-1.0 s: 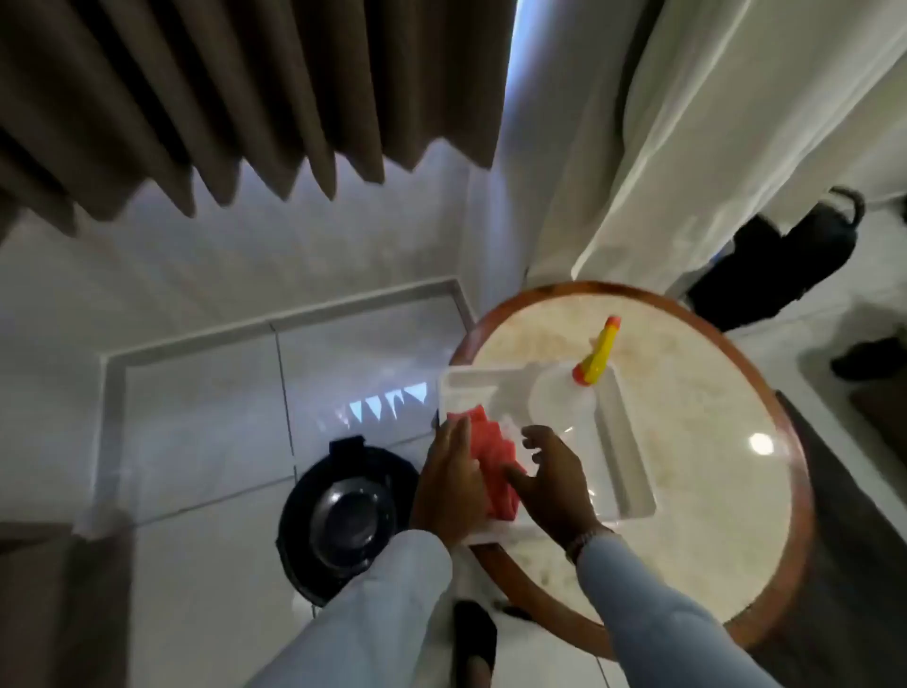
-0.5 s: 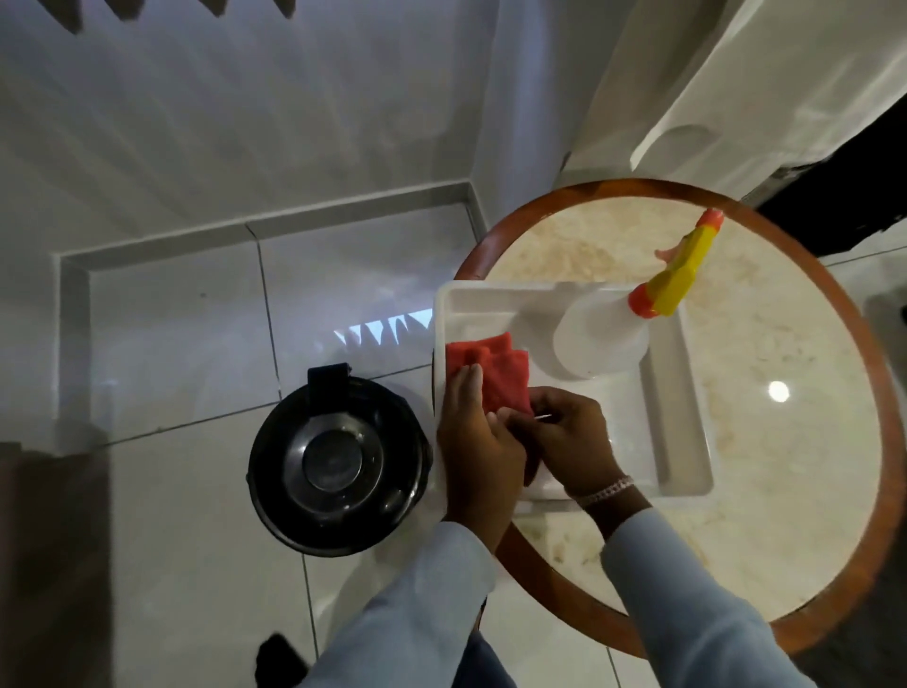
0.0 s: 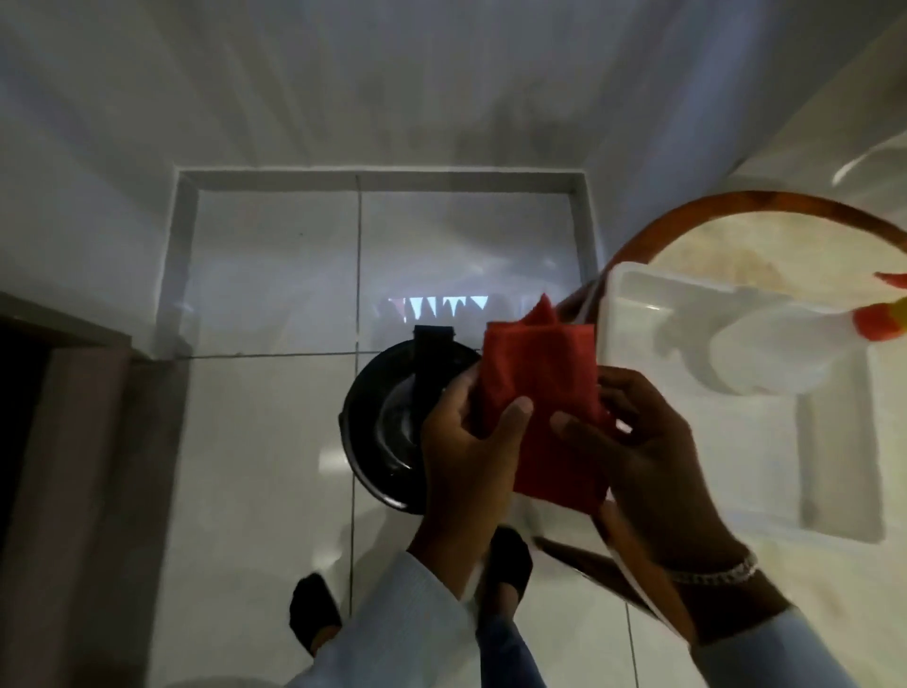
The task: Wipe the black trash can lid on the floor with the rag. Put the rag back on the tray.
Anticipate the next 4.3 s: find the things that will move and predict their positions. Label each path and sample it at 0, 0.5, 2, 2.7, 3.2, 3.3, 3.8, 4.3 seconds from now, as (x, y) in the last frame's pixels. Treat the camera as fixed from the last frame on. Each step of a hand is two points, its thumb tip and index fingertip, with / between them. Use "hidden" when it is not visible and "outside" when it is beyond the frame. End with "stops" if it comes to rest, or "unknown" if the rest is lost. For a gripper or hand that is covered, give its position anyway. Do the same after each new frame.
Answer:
red rag: (546, 404) (432, 420) (447, 420) (450, 423) (445, 391) (422, 402) (439, 412) (597, 435)
left hand: (535, 395)/(511, 361) (363, 398)/(367, 375) (390, 396)/(390, 366) (395, 402)/(393, 367) (392, 400)/(390, 366) (396, 400)/(392, 368) (400, 397)/(407, 382) (606, 390)/(581, 350)
right hand: (561, 424)/(567, 381) (437, 417)/(456, 400) (426, 437)/(434, 407) (429, 449)/(431, 416) (415, 396)/(435, 366) (394, 423)/(405, 389) (441, 416)/(443, 390) (623, 428)/(663, 378)

